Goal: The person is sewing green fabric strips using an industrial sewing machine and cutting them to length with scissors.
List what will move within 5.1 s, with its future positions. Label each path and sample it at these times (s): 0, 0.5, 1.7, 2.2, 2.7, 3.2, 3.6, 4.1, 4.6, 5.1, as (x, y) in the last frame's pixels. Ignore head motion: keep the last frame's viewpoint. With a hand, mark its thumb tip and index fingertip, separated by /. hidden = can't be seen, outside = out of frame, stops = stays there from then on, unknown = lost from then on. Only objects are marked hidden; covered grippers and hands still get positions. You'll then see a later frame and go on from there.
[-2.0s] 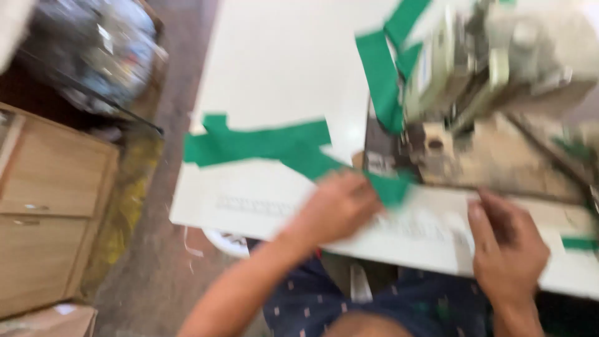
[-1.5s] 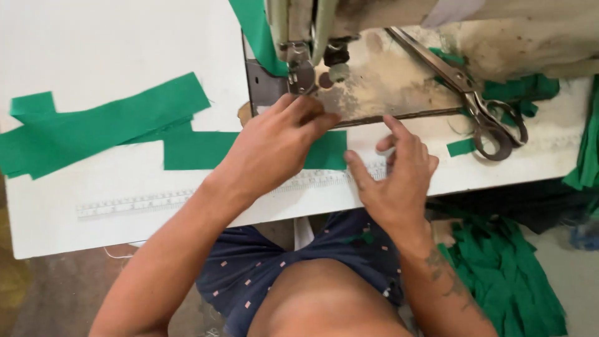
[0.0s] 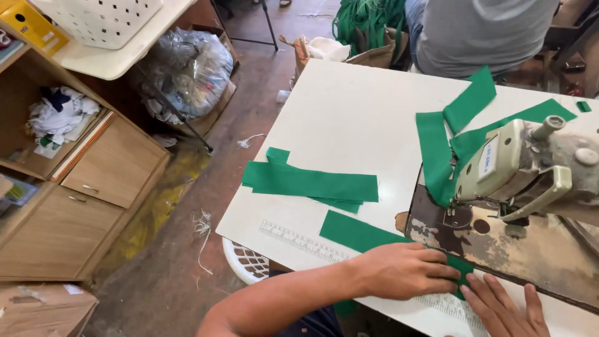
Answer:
green fabric strip: (388, 246) (390, 222) (392, 216) (391, 220) (391, 216) (390, 213) (389, 213) (390, 207) (392, 208) (402, 202)
left hand: (443, 286)/(457, 286) (427, 243)/(447, 240) (431, 240)/(442, 239) (431, 238)/(449, 233) (430, 230)/(448, 228) (427, 225)/(445, 220) (431, 229)/(450, 219) (427, 232)/(444, 226) (424, 232)/(447, 230) (430, 217)/(456, 208)
right hand: outside/(458, 286) (448, 297)/(451, 235) (447, 298)/(449, 238) (448, 297)/(447, 246) (446, 287)/(448, 238) (447, 278)/(449, 228) (442, 281)/(448, 227) (442, 285)/(445, 231) outside outside

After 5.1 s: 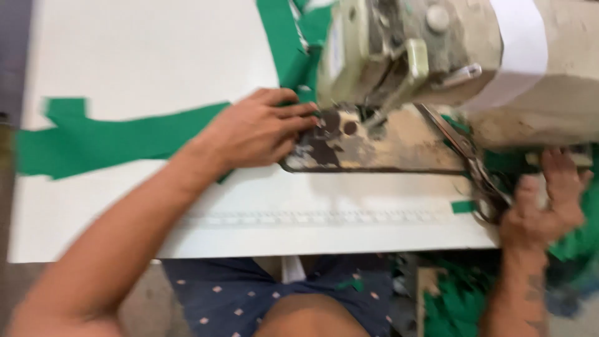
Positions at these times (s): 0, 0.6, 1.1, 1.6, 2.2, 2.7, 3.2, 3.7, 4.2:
green fabric strip: (262, 131) (298, 71) stops
green fabric strip: (136, 139) (136, 141) (124, 140) (269, 183) (283, 188) (279, 188) (248, 163) (246, 157) (244, 153)
left hand: (296, 138)/(319, 120) (181, 141)/(170, 135) (172, 133)/(166, 141) (319, 179)/(340, 166) (345, 177)/(351, 180) (351, 169)/(351, 176) (299, 155)/(315, 148) (299, 164)/(311, 158) (296, 162)/(307, 157)
right hand: (531, 179)/(542, 155) (304, 217)/(308, 201) (272, 190)/(270, 157) (368, 204)/(396, 182) (363, 207)/(377, 190) (344, 215)/(352, 198) (326, 223)/(321, 164) (325, 221)/(318, 157) (333, 218)/(319, 161)

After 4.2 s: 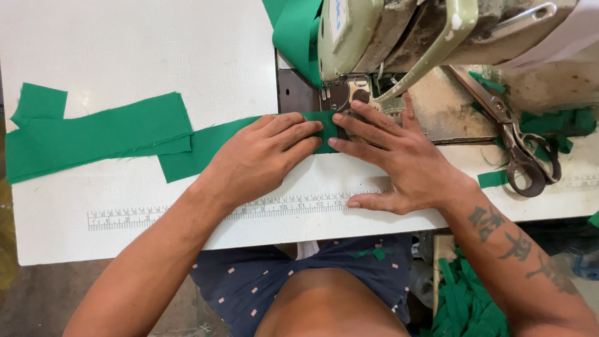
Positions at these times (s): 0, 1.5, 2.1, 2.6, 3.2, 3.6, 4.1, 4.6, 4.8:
green fabric strip: (243, 142) (243, 131) (241, 127) (237, 119) (234, 111) (237, 103) (244, 80) stops
stack of green fabric strips: (98, 137) (98, 137) (98, 137) (98, 137) (98, 137) (98, 137) (115, 132) (141, 152) (131, 187)
left hand: (303, 147)/(315, 140) (302, 128)/(321, 114) (295, 124)/(321, 107) (302, 128)/(315, 117) (299, 120)/(318, 109) (255, 108)/(279, 92) (73, 101)/(51, 86) (139, 150)/(118, 140) (120, 198)/(97, 170)
right hand: (348, 207)/(329, 144) (441, 142)/(454, 107) (338, 155)/(338, 116) (330, 161)/(327, 121) (330, 153)/(327, 113) (342, 150)/(347, 100) (185, 205)/(159, 141) (176, 143)/(172, 120) (183, 169)/(182, 155)

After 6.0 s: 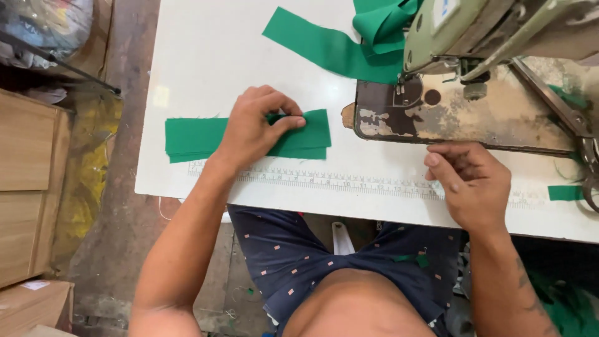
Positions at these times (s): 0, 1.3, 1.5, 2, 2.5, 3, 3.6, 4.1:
green fabric strip: (253, 134) (343, 172) (344, 169) (339, 129) (331, 124) (331, 122) (332, 110) (331, 102)
left hand: (302, 120)/(297, 118) (416, 155)/(416, 157) (420, 151)/(412, 159) (384, 118)/(412, 118) (377, 138)/(393, 128) (379, 135)/(392, 128) (379, 117)/(396, 110) (379, 107)/(395, 102)
right hand: (428, 155)/(430, 148) (415, 181)/(468, 151) (420, 176)/(434, 172) (398, 188)/(405, 143) (401, 191)/(403, 131) (405, 194)/(401, 133) (409, 170)/(401, 121) (406, 163)/(399, 112)

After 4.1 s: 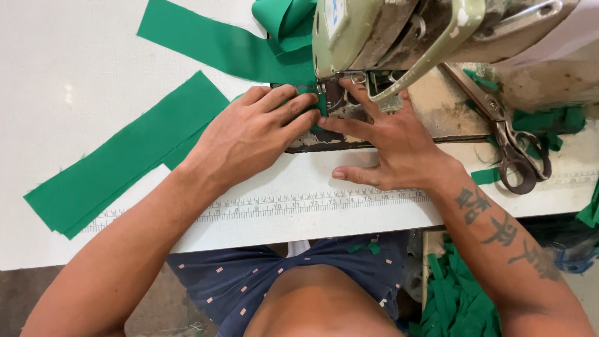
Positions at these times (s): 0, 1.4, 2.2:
green fabric strip: (239, 122) (229, 114) (225, 94)
stack of green fabric strips: (128, 154) (128, 154) (139, 133)
left hand: (296, 121)/(312, 113) (293, 119)/(314, 102) (157, 134)/(143, 124)
right hand: (336, 175)/(320, 120) (323, 153)/(317, 112) (281, 171)/(275, 133)

